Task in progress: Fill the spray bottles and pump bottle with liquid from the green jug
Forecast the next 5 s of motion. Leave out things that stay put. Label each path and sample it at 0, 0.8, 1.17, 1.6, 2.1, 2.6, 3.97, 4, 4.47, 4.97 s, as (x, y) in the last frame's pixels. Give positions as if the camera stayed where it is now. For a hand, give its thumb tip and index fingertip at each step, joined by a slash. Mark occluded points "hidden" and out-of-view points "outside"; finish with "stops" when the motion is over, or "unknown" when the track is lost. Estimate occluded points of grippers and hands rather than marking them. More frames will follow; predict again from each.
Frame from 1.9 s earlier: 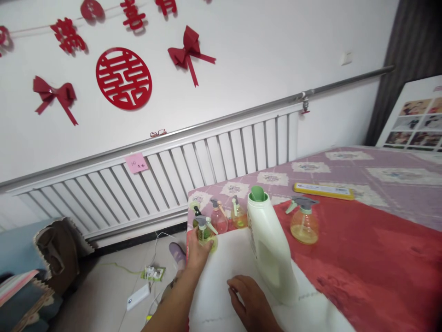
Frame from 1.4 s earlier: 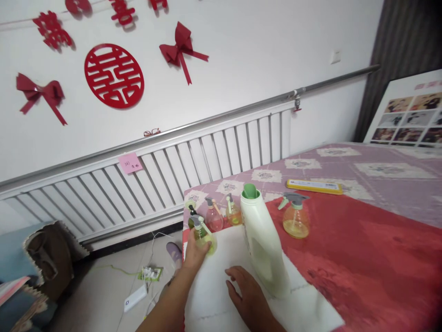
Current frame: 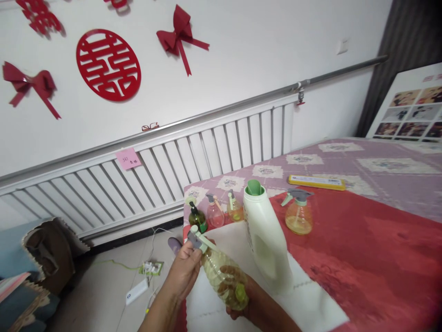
yellow-green ribbed spray bottle: (224, 276) (225, 273) (223, 272) (221, 272) (223, 266) (225, 263) (229, 262) (229, 261) (226, 257) (204, 256)
grey trigger spray head with tube: (198, 239) (195, 236) (194, 237) (189, 241) (188, 236) (156, 225) hidden hidden hidden (215, 242)
left hand: (200, 249)/(206, 242) (201, 248)/(203, 236) (200, 244)/(202, 237) (199, 242)/(197, 240) (198, 241)/(198, 231) (165, 226)/(164, 221) unknown
right hand: (240, 282)/(222, 269) (240, 286)/(224, 262) (237, 285)/(223, 260) (230, 293)/(224, 258) (229, 285)/(230, 253) (232, 285)/(235, 252) (238, 285)/(234, 252) (238, 284)/(234, 252) (235, 282)/(230, 249) (234, 275)/(234, 254)

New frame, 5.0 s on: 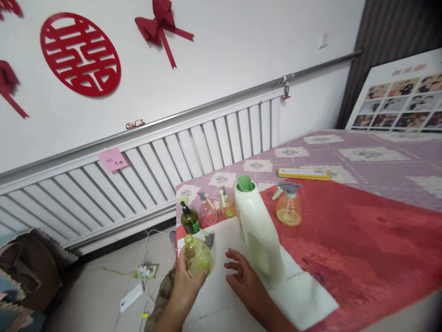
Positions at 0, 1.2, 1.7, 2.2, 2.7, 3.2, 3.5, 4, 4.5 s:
yellow-green ribbed spray bottle: (198, 256) (211, 270) (212, 268) (211, 268) (204, 264) stops
large pale green detergent jug: (258, 231) (248, 233) (245, 235) (253, 256) (244, 301) (238, 296) (238, 286) (239, 278) (237, 274)
left hand: (205, 267)/(187, 243) (214, 285)/(201, 253) (215, 285)/(203, 252) (213, 285)/(200, 251) (207, 279)/(195, 251) stops
right hand: (227, 274)/(227, 252) (268, 254)/(276, 248) (250, 234)/(258, 228) (258, 240)/(270, 239) (239, 264)/(252, 260) (225, 260)/(242, 261) (221, 254)/(240, 252) (217, 249)/(241, 243) unknown

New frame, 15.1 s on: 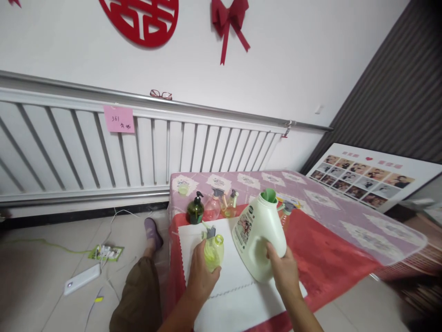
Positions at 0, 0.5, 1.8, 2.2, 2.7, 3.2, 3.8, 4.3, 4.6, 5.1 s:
grey trigger spray head with tube: (211, 231) (211, 231) (216, 226) (227, 223) (246, 228) (272, 221) (219, 224) (214, 224) (215, 225) (217, 228)
right hand: (267, 240)/(268, 243) (235, 250)/(232, 248) (213, 223)/(217, 220) (226, 220)/(225, 222) (247, 222)/(252, 221) (263, 220)/(268, 201) (217, 231)/(210, 212) (211, 229)/(207, 216) (211, 232)/(212, 213) (214, 238)/(213, 227)

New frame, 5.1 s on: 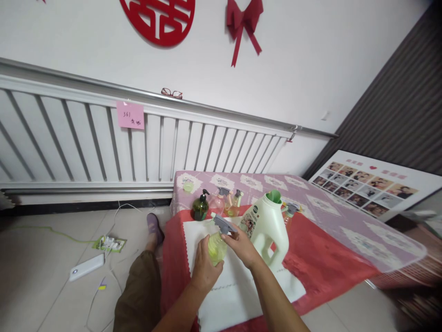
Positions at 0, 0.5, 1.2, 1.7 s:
right hand: (221, 234)/(220, 224) (223, 234)/(221, 228) (224, 235)/(222, 234) (219, 234)/(224, 231)

